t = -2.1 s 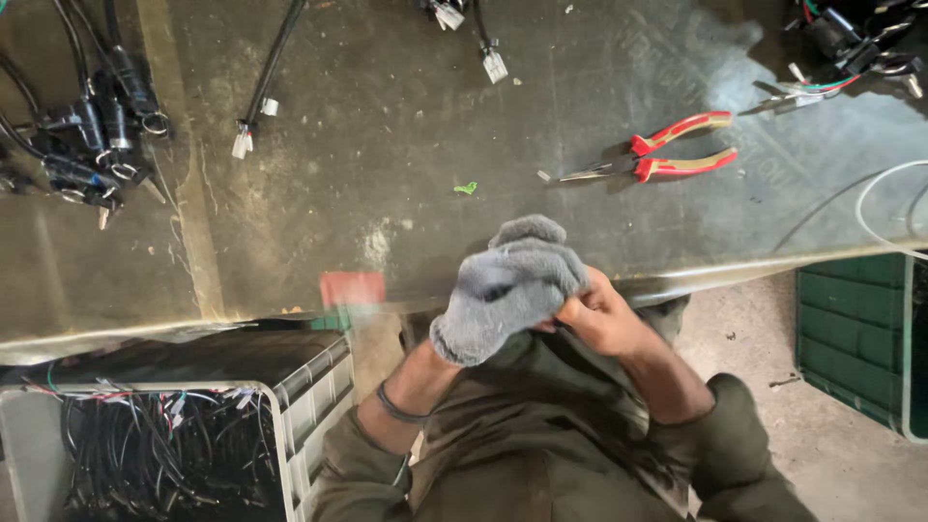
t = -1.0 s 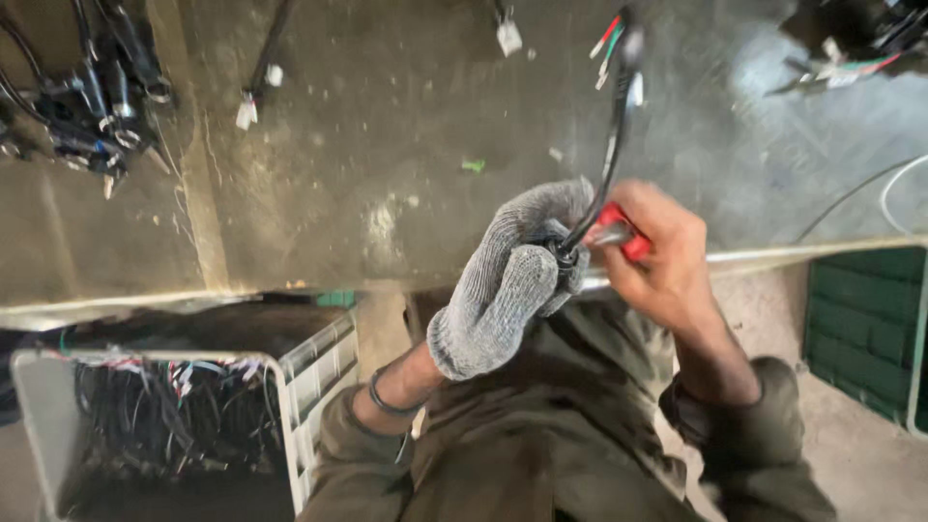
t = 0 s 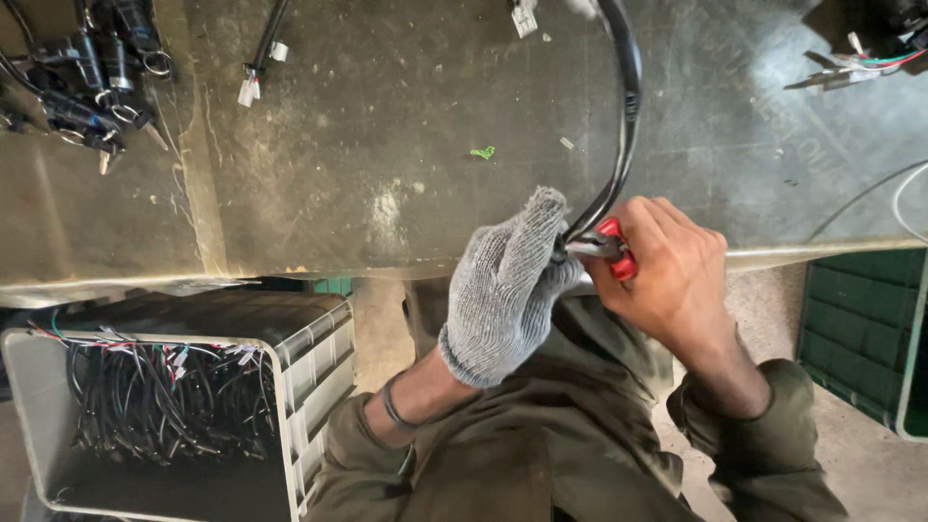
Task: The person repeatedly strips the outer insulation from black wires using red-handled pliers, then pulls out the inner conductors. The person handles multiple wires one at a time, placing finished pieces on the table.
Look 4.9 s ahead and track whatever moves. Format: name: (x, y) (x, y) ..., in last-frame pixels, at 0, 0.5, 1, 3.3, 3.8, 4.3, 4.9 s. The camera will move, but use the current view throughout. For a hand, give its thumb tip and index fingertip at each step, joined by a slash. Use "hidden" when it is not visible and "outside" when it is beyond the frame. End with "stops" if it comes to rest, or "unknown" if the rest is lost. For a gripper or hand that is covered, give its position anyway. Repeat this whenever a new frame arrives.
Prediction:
red-handled needle-nose pliers: (612, 248) (606, 241) (608, 235) (656, 97) stops
black key switch with cable: (618, 177) (620, 178) (641, 180) hidden hidden hidden hidden
black key switch with cable: hidden hidden hidden hidden hidden outside (668, 134)
left hand: (566, 269)/(550, 200) (573, 274)/(560, 188) (589, 285)/(567, 202) unknown
right hand: (590, 247)/(623, 238) (580, 242)/(610, 226) (580, 231)/(598, 214) (628, 116)/(692, 42) (623, 137)/(676, 72) (693, 133)/(726, 82) (789, 90)/(671, 104)

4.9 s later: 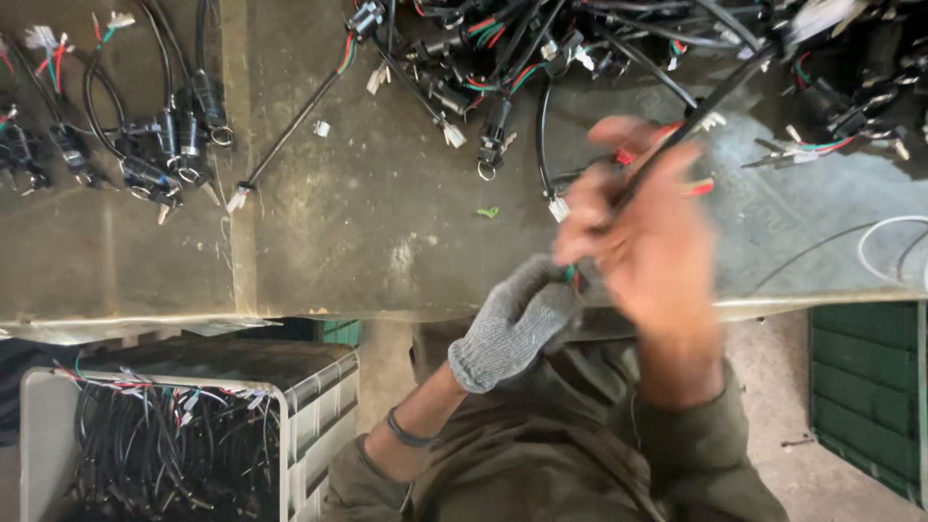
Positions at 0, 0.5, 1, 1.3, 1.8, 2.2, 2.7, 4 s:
black key switch with cable: (626, 196) (588, 295) (531, 264) (625, 298) (602, 290) (504, 269) (502, 272) (574, 200)
left hand: (565, 304)/(573, 292) (556, 313)/(540, 249) (508, 248)/(521, 204) (618, 334)/(624, 293) (568, 305)/(584, 326) (555, 292)/(546, 264) (572, 321)/(564, 279) (644, 281)/(659, 229)
right hand: (704, 164)/(622, 173) (666, 253)/(639, 251) (573, 272)/(571, 270) (628, 284)/(615, 284) (750, 226)/(721, 155) (576, 305)/(586, 268) (585, 313)/(582, 275) (638, 272)/(612, 259)

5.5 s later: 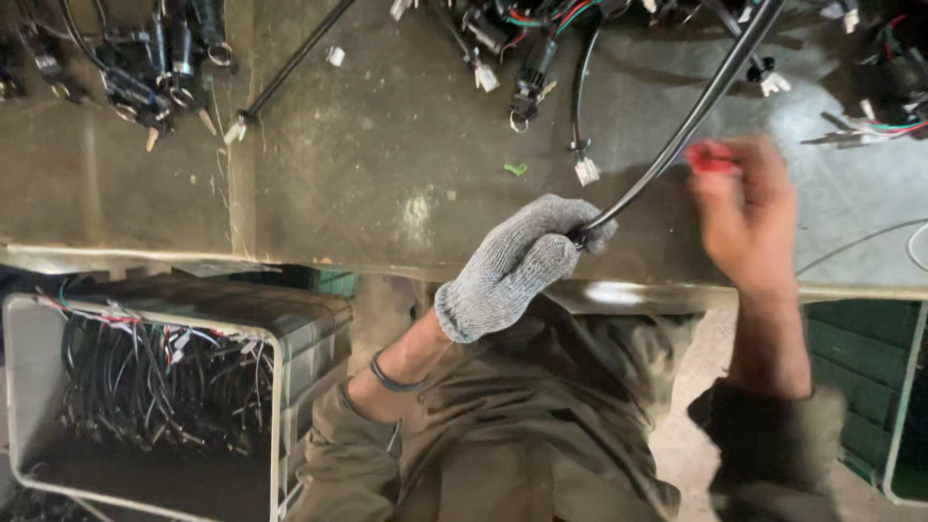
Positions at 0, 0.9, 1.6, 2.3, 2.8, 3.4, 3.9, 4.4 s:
red-handled needle-nose pliers: (708, 158) (628, 255) (625, 261) (627, 285) (636, 283) (724, 139) (712, 142) (712, 142)
black key switch with cable: (645, 180) (676, 229) (670, 192) (690, 254) (678, 266) (578, 160) hidden hidden
left hand: (564, 243)/(591, 224) (595, 300)/(600, 206) (591, 275)/(599, 201) (601, 327)/(624, 250) (604, 318)/(633, 235) (575, 253)/(565, 163) (537, 234)/(525, 167) (536, 230)/(523, 171)
right hand: (683, 181)/(702, 157) (603, 260)/(622, 238) (611, 259)/(634, 247) (587, 260)/(600, 245) (577, 253)/(610, 240) (619, 218)/(658, 170) outside outside

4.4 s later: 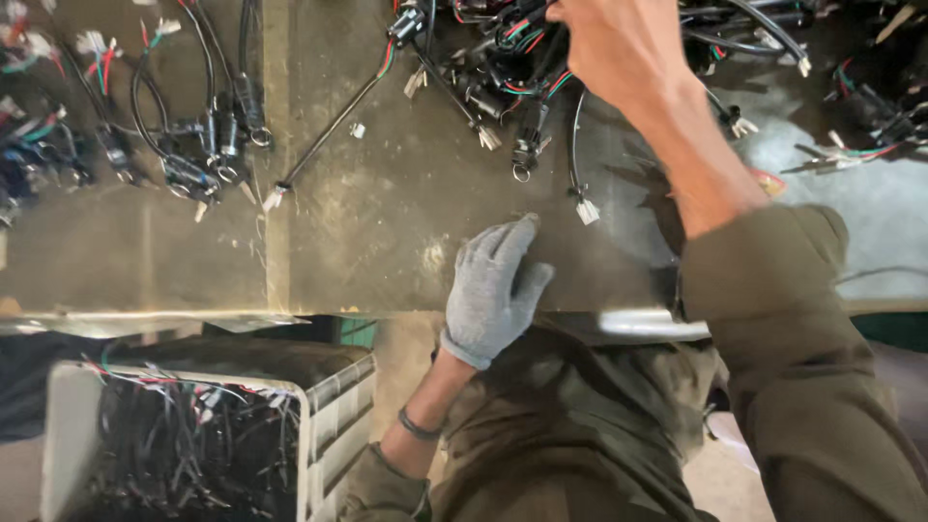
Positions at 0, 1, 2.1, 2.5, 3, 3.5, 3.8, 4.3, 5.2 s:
red-handled needle-nose pliers: (766, 183) (766, 183) (766, 183) (766, 183) (766, 183) (766, 183) (766, 183) (766, 183) (683, 197)
black key switch with cable: hidden (569, 262) (506, 255) (502, 284) (502, 298) (579, 234) (590, 233) (546, 270) (614, 212)
left hand: (545, 267)/(529, 215) (558, 299)/(556, 230) (558, 269)/(551, 245) (579, 295)/(558, 259) (580, 294)/(571, 273) (583, 286)/(559, 229) (599, 309)/(600, 256) (596, 331)/(603, 309) (573, 267)/(587, 241)
right hand: (575, 16)/(560, 10) (596, 261)/(589, 255) (564, 300)/(567, 266) (592, 290)/(583, 258) (587, 288)/(581, 261) (596, 288)/(582, 270) (606, 294)/(583, 290) (608, 326)/(569, 310) (666, 218)/(706, 192)

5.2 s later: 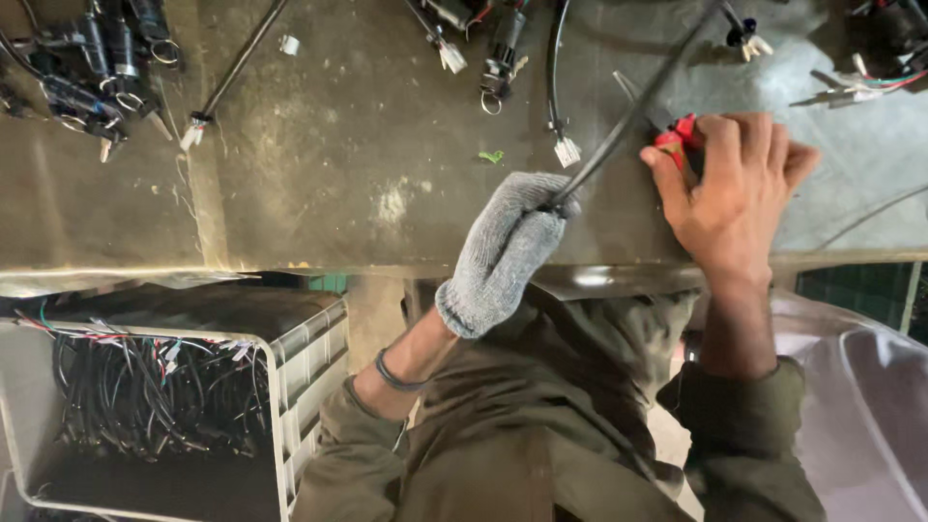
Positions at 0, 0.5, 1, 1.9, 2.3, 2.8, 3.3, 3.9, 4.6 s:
red-handled needle-nose pliers: (679, 138) (646, 221) (627, 247) (648, 231) (640, 220) (637, 198) (630, 181) (625, 196) (623, 242)
black key switch with cable: (597, 157) (630, 188) (653, 226) (606, 180) (595, 167) (605, 172) (605, 171) (617, 164) (641, 229)
left hand: (546, 222)/(564, 191) (578, 272)/(594, 217) (588, 293)/(587, 213) (579, 271)/(564, 187) (574, 254)/(553, 173) (548, 245)/(566, 177) (541, 229)/(558, 178) (571, 262)/(562, 167) (587, 297)/(580, 203)
right hand: (655, 160)/(702, 130) (626, 227)/(620, 188) (601, 237)/(620, 215) (632, 201)/(664, 210) (635, 193)/(660, 211) (627, 191)/(651, 181) (617, 155)/(640, 154) (594, 188)/(607, 161) (594, 229)/(604, 204)

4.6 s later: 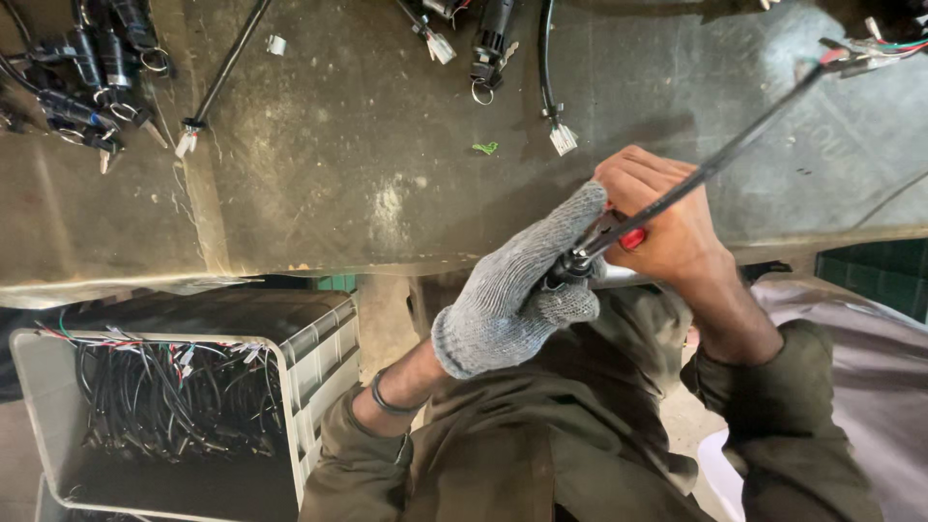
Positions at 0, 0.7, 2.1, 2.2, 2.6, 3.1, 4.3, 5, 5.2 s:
red-handled needle-nose pliers: (625, 232) (624, 246) (689, 153) stops
black key switch with cable: hidden hidden hidden outside (581, 195) (576, 229) (563, 234) (567, 238) (555, 237)
left hand: (589, 291)/(576, 193) (597, 301)/(585, 201) outside outside (557, 244)/(561, 191) (552, 264)/(545, 196) (548, 260)/(546, 213) (545, 272)/(556, 216) (540, 270)/(550, 212)
right hand: (596, 218)/(606, 192) (563, 226)/(601, 208) (635, 163)/(716, 124) (641, 160)/(734, 115) (589, 211)/(615, 175) (588, 235)/(608, 216) (585, 237)/(579, 232) (571, 252)/(586, 232) (564, 248)/(573, 237)

